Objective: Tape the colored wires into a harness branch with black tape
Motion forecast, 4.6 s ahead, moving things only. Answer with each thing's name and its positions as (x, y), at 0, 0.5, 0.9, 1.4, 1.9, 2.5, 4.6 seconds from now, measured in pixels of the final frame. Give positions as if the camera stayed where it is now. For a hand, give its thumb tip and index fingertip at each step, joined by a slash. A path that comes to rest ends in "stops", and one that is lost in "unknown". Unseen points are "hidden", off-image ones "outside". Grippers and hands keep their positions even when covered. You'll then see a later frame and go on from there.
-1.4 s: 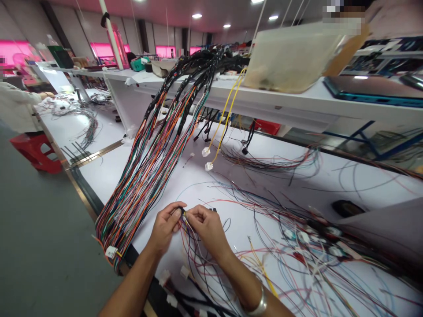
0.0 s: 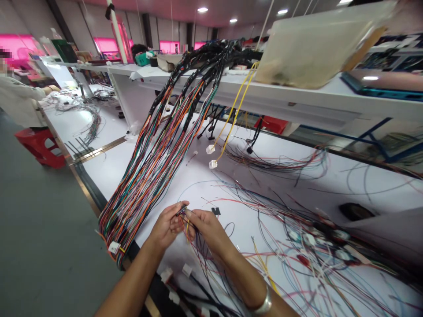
black connector with colored wires: (183, 211) (183, 208) (183, 210) (177, 205) (168, 202) (169, 207) hidden
bunch of white-sleeved wires: (315, 271) (315, 271) (315, 271) hidden hidden hidden (318, 234)
left hand: (182, 203)/(187, 203) (181, 203)/(186, 198) (182, 205)/(186, 201) (178, 203)/(180, 197) (167, 201)/(169, 194) (167, 204)/(170, 198) unknown
right hand: (185, 209)/(189, 229) (185, 208)/(188, 224) (186, 214)/(191, 224) (235, 205)/(232, 208) (275, 228)/(274, 238) (268, 229)/(272, 240) (322, 243)/(306, 241)

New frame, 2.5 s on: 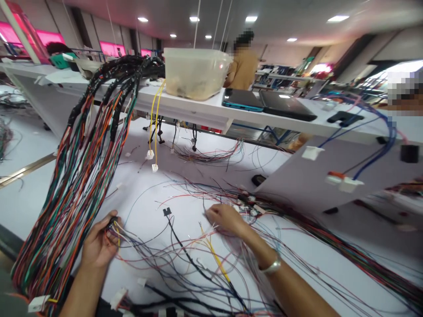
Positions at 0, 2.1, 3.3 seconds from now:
black connector with colored wires: (113, 224) hidden (97, 246)
bunch of white-sleeved wires: hidden (233, 205) (225, 211)
right hand: (207, 213)/(210, 221) (234, 210)/(228, 213) (179, 248)/(175, 253)

